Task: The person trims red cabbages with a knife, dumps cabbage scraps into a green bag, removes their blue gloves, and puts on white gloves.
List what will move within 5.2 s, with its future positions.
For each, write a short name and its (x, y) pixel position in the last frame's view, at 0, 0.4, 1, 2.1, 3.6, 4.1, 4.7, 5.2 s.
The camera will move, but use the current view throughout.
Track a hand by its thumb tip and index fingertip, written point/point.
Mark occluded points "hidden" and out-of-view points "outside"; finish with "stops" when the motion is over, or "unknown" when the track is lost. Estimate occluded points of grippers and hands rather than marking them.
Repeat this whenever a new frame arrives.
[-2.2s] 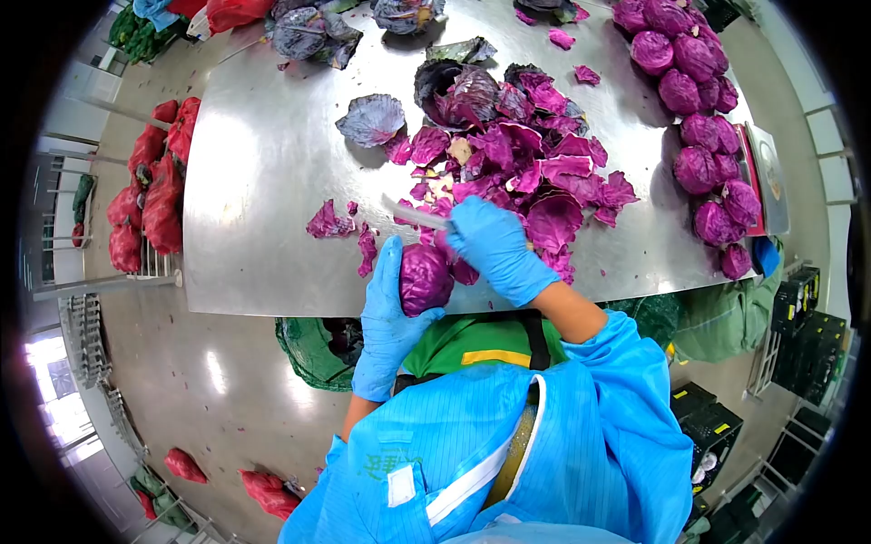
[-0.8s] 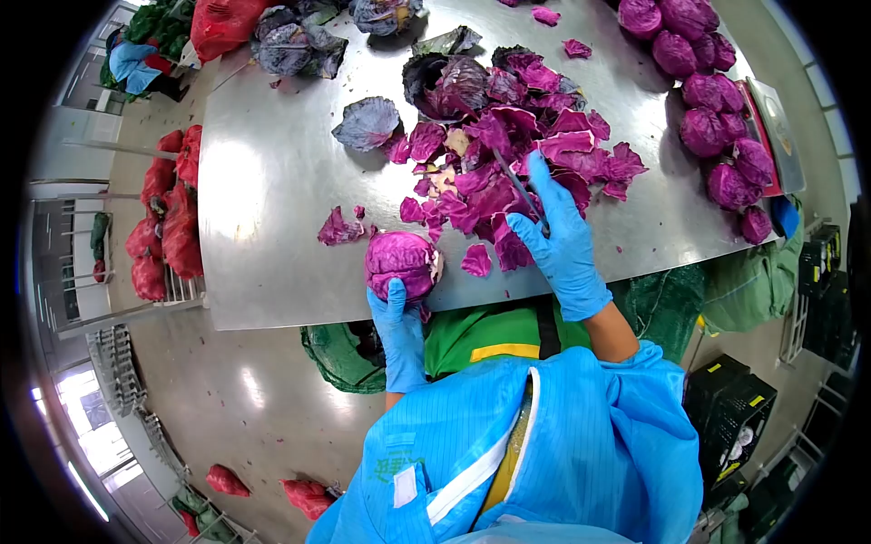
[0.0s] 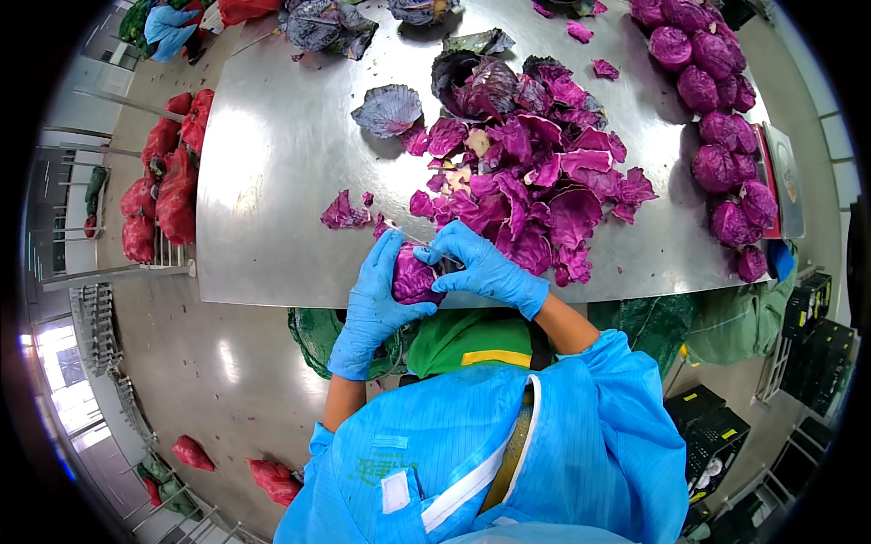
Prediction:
peeled red cabbage: (416, 275) (411, 277) (421, 272) (422, 272) (436, 288) (440, 288) (430, 285) (473, 273)
curved knife with wooden handle: (433, 252) (422, 252) (466, 264) (441, 255) (456, 256) (461, 254) (528, 180) (528, 180)
left hand: (431, 310)/(397, 231) (428, 310)/(395, 233) (445, 300)/(390, 242) (449, 296)/(390, 244) (448, 313)/(425, 248) (446, 316)/(435, 249) (427, 334)/(399, 230) (466, 314)/(430, 231)
right hand: (436, 289)/(424, 258) (430, 289)/(419, 261) (465, 277)/(460, 258) (459, 267)/(460, 263) (447, 276)/(454, 275) (456, 284)/(454, 271) (483, 313)/(446, 228) (474, 326)/(481, 211)

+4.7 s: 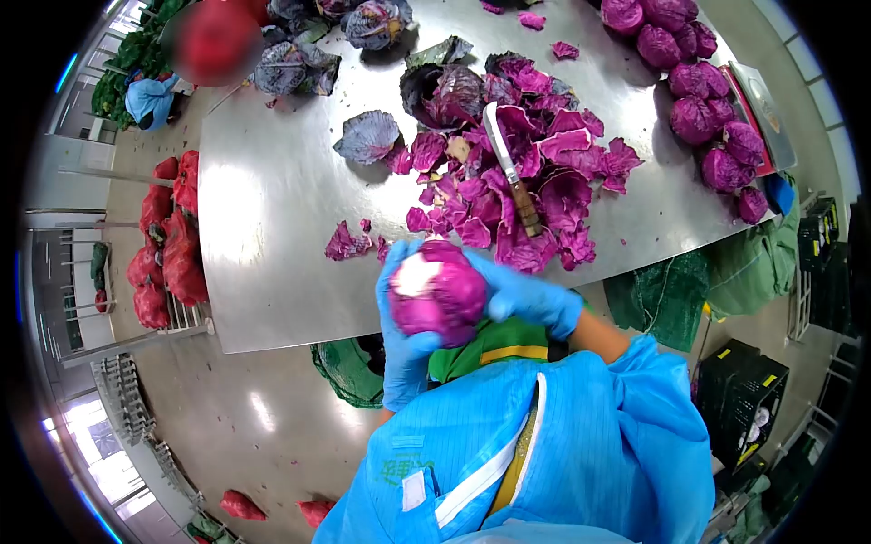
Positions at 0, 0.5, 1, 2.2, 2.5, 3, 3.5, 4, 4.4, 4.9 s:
peeled red cabbage: (437, 292) (475, 272) (490, 275) (452, 267) (466, 265) (450, 265) (453, 265) (451, 265) (459, 269) (438, 274)
curved knife with wooden handle: (512, 174) (512, 174) (512, 174) (484, 220) (493, 243) (474, 253) (474, 242) (472, 226) (453, 234) (419, 250)
left hand: (442, 338)/(398, 247) (477, 312)/(426, 241) (451, 281)/(427, 246) (472, 271)/(413, 248) (496, 286)/(432, 241) (474, 279)/(416, 249) (481, 279)/(416, 247) (483, 293)/(410, 244) (482, 276)/(439, 244) (462, 277)/(425, 250)
right hand: (491, 307)/(443, 236) (487, 323)/(472, 212) (501, 326)/(485, 214) (513, 251)/(495, 222) (508, 269)/(507, 248) (490, 270)/(493, 258) (490, 251)/(495, 247) (469, 262)/(468, 244) (459, 267)/(457, 244) (450, 273)/(443, 252)

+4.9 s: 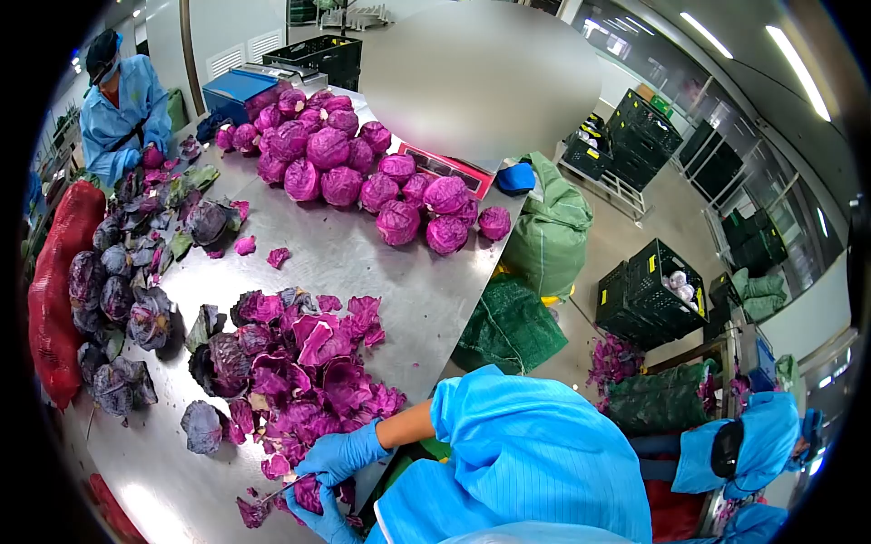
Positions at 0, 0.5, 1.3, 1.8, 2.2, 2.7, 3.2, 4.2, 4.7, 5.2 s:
peeled red cabbage: (310, 494) (324, 503) (317, 477) (311, 487) (304, 494) (305, 482) (310, 479) (308, 481) (314, 480) (307, 490)
curved knife with wooden handle: (291, 484) (261, 400) (307, 444) (315, 462) (314, 423) (305, 464) (292, 401) (308, 467) (312, 464) (303, 487)
left hand: (323, 486)/(290, 484) (331, 511)/(293, 508) (338, 478)/(284, 479) (328, 484)/(282, 492) (310, 503)/(278, 502) (320, 478)/(279, 487) (322, 481)/(281, 488) (337, 484)/(272, 481) (345, 475)/(282, 482) (339, 494)/(269, 488)
right hand: (323, 483)/(307, 473) (290, 410)/(270, 395) (333, 459)/(317, 446) (326, 475)/(302, 458) (333, 444)/(320, 423) (322, 474)/(308, 450) (309, 438)/(293, 403) (321, 480)/(305, 453) (327, 456)/(311, 448) (317, 487)/(295, 463)

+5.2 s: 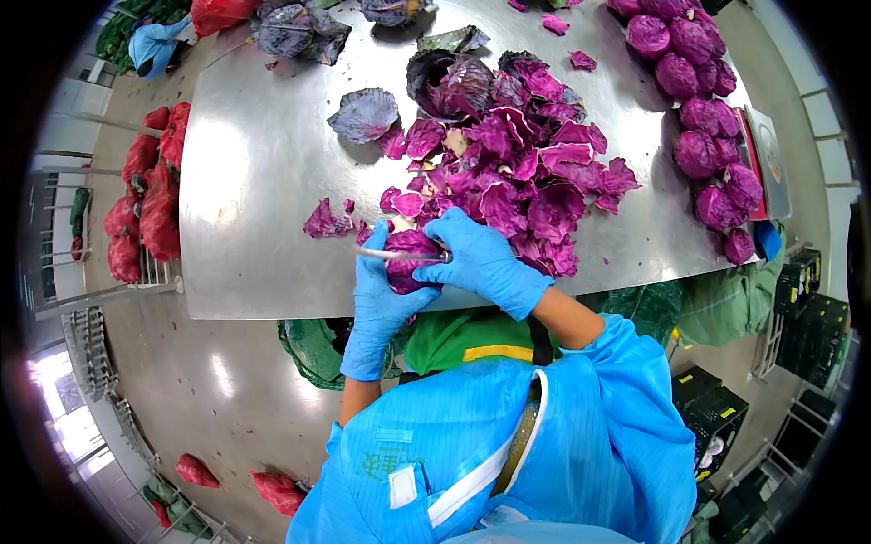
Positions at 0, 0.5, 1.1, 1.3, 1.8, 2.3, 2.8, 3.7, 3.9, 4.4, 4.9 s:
peeled red cabbage: (412, 261) (424, 255) (416, 260) (415, 260) (410, 264) (424, 267) (417, 290) (432, 321) (434, 331) (441, 338) (449, 319)
curved knife with wooden handle: (415, 256) (432, 247) (442, 235) (441, 226) (438, 250) (484, 247) (486, 271) (448, 275) (431, 268) (455, 267) (460, 258)
left hand: (435, 292)/(379, 226) (443, 287)/(389, 228) (416, 271)/(380, 242) (399, 261)/(382, 245) (359, 257)/(381, 233) (387, 289)/(399, 238) (383, 330)/(393, 232) (384, 301)/(432, 275) (402, 308)/(442, 276) (426, 313)/(463, 291) (433, 298)/(450, 278)
right hand: (426, 268)/(431, 228) (465, 237)/(471, 230) (430, 276)/(441, 217) (428, 271)/(443, 221) (426, 304)/(435, 222) (452, 305)/(449, 219) (450, 307)/(448, 227) (441, 320)/(418, 272) (450, 322)/(424, 292) (473, 318)/(453, 286) (470, 299)/(457, 274)

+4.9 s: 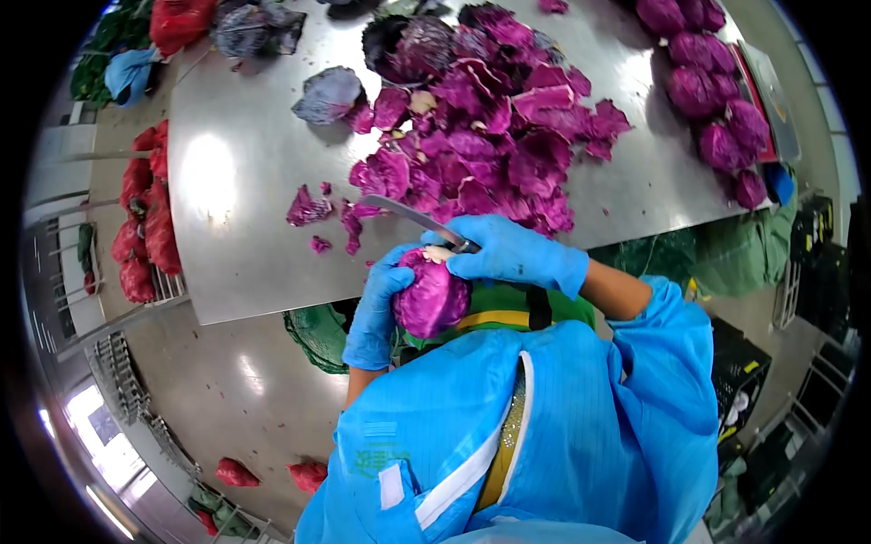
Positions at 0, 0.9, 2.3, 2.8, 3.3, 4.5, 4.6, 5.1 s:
peeled red cabbage: (430, 292) (422, 294) (389, 262) (386, 228) (375, 211) (362, 213) (369, 210) (434, 189)
curved knife with wooden handle: (433, 226) (488, 216) (501, 107) (505, 140) stops
left hand: (409, 272)/(431, 248) (378, 281)/(435, 245) (395, 289)/(353, 215) (380, 287)/(339, 209) (316, 241)/(316, 202) (310, 263)/(316, 229) (320, 247)/(329, 216) (400, 225)/(411, 194)
right hand: (446, 269)/(434, 244) (462, 260)/(450, 195) (480, 150)/(519, 86) (392, 294)/(394, 158) (365, 265)/(383, 143) (349, 275)/(340, 144) (358, 271)/(343, 148) (444, 249)/(431, 109)

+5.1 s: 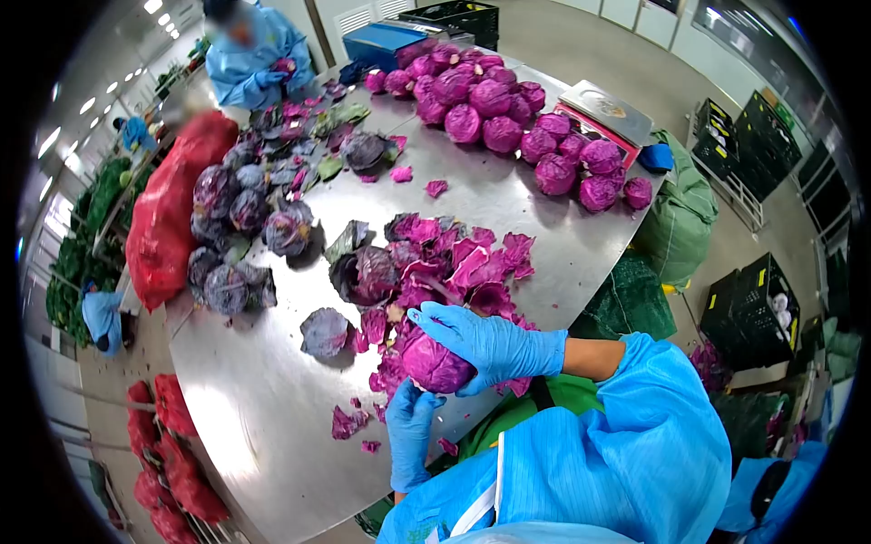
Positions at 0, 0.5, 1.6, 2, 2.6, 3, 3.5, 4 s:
peeled red cabbage: (437, 360) (520, 296) (551, 159) (527, 113) (507, 107) stops
curved knife with wooden handle: (446, 292) (446, 292) (446, 292) (446, 292) (446, 292) (446, 292) (446, 292) (415, 257)
left hand: (428, 391)/(424, 371) (536, 315)/(510, 309) (561, 180)/(542, 181) (552, 248)/(532, 248) (519, 344)/(482, 347) (506, 306)/(457, 308) (475, 439)/(455, 434) (410, 495)/(371, 507)
right hand: (464, 389)/(416, 313) (555, 318)/(521, 231) (586, 130)/(551, 140) (564, 105)/(528, 108) (536, 179)/(511, 190) (527, 287)/(509, 249) (483, 330)/(472, 316) (442, 268)/(444, 260)

